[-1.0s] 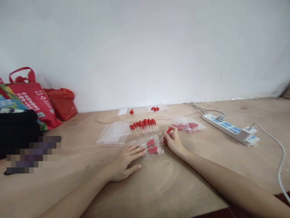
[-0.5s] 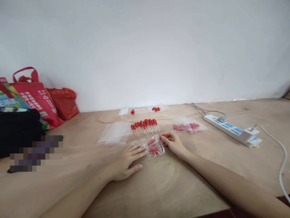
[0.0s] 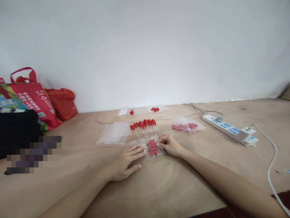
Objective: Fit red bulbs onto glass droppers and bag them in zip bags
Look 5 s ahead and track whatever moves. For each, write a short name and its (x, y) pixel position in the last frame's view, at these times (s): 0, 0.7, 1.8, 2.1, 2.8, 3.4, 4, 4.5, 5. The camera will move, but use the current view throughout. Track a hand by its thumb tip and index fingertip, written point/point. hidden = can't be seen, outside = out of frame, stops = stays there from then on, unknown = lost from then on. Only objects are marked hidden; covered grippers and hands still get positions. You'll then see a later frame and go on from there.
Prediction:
clear zip bag of droppers: (150, 147) (148, 149) (153, 155) (167, 125) (170, 127) stops
clear zip bag: hidden hidden hidden hidden hidden (117, 137) (129, 162) (143, 165) (145, 160)
glass dropper with red bulb: hidden hidden hidden hidden hidden hidden (157, 126) (159, 126) (163, 130)
right hand: (155, 145)/(157, 147) (154, 149)/(157, 149) (156, 144)/(159, 146) (176, 119)/(177, 122) (173, 128)/(172, 122) (156, 133)/(157, 129) (158, 132)/(157, 129) (166, 131)/(162, 127) (168, 117)/(171, 122)

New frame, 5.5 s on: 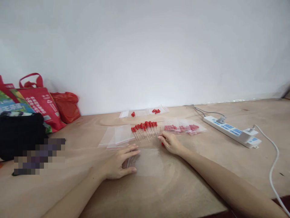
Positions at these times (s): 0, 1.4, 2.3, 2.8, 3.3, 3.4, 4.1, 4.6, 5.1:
clear zip bag: (145, 162) (142, 157) (143, 153) (145, 153) (144, 153) (146, 152) (150, 151) stops
glass dropper with red bulb: (162, 141) (165, 134) (160, 146) (155, 150) (149, 154) (150, 152) stops
glass dropper with red bulb: hidden hidden hidden hidden hidden hidden hidden (169, 129) (163, 140)
left hand: (135, 169)/(140, 152) (148, 163)/(147, 150) (147, 162)/(146, 148) (148, 160)/(147, 147) (147, 159)/(147, 146) (145, 158)/(146, 145) (142, 159)/(147, 151) (142, 159)/(147, 151) (142, 159)/(146, 147)
right hand: (159, 136)/(161, 141) (168, 135)/(163, 134) (165, 145)/(161, 146) (158, 152)/(154, 149) (154, 155)/(153, 154) (156, 151)/(155, 153) unknown

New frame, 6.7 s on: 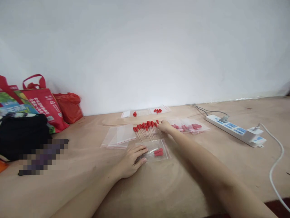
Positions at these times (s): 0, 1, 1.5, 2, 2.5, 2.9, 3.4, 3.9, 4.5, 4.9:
glass dropper with red bulb: (158, 125) (163, 141) (157, 148) hidden hidden hidden hidden hidden hidden hidden
glass dropper with red bulb: hidden (164, 127) (164, 127) (163, 125) (162, 123) (170, 133) (172, 134) (173, 133) (168, 135) (159, 144)
right hand: (158, 126)/(160, 122) (162, 139)/(165, 139) (163, 139)/(162, 142) (158, 126)/(158, 124) (161, 124)/(162, 121) (172, 129)/(174, 126) (172, 129)/(175, 127) (174, 129)/(177, 126) (168, 132)/(173, 130) (160, 144)/(162, 143)

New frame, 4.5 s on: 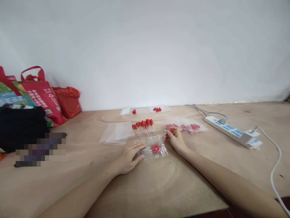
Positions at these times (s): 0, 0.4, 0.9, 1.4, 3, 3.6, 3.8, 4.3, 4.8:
glass dropper with red bulb: (166, 134) (157, 142) (152, 143) hidden hidden hidden hidden hidden hidden
glass dropper with red bulb: hidden hidden hidden hidden (158, 121) (172, 131) (172, 131) (171, 131) (167, 134)
right hand: (167, 131)/(172, 129) (158, 142)/(160, 142) (156, 143)/(156, 145) (160, 150)/(162, 147) (157, 125)/(158, 121) (170, 127)/(176, 122) (170, 127)/(175, 124) (170, 127)/(175, 128) (168, 130)/(173, 129)

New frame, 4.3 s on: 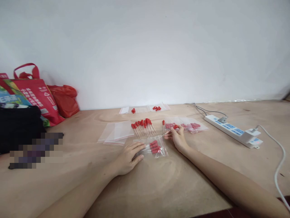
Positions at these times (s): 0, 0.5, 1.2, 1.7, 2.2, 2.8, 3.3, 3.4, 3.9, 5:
clear zip bag: (152, 147) (152, 148) (152, 147) (151, 146) (151, 146) (151, 146) (151, 146) (153, 142) (174, 124) (170, 124)
glass dropper with red bulb: (171, 131) (167, 134) (158, 139) (152, 141) hidden hidden hidden hidden hidden hidden
left hand: (142, 156)/(147, 147) (142, 156)/(147, 147) (143, 156)/(147, 145) (142, 156)/(146, 145) (142, 155)/(146, 145) (142, 155)/(146, 145) (142, 155)/(147, 145) (142, 153)/(147, 143) (133, 143)/(134, 136) (116, 133)/(119, 132)
right hand: (170, 126)/(175, 127) (168, 129)/(173, 128) (160, 137)/(160, 135) (158, 137)/(160, 136) (156, 139)/(154, 139) (160, 139)/(154, 141) (155, 139)/(159, 142) (159, 133)/(160, 136) (176, 120)/(176, 124) (161, 138)/(162, 143)

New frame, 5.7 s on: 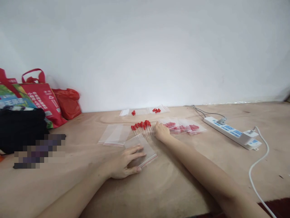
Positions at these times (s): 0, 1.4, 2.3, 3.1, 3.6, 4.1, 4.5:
clear zip bag: (141, 151) hidden (135, 155) (141, 149) (143, 149) stops
glass dropper with red bulb: (157, 126) (162, 139) (150, 155) (147, 151) stops
glass dropper with red bulb: hidden hidden hidden hidden (148, 125) (152, 121) (166, 134)
right hand: (159, 130)/(157, 127) (160, 138)/(165, 130) (151, 159)/(154, 158) (154, 151)/(155, 148) (148, 122)/(148, 121) (151, 119)/(151, 118) (169, 125)/(170, 124)

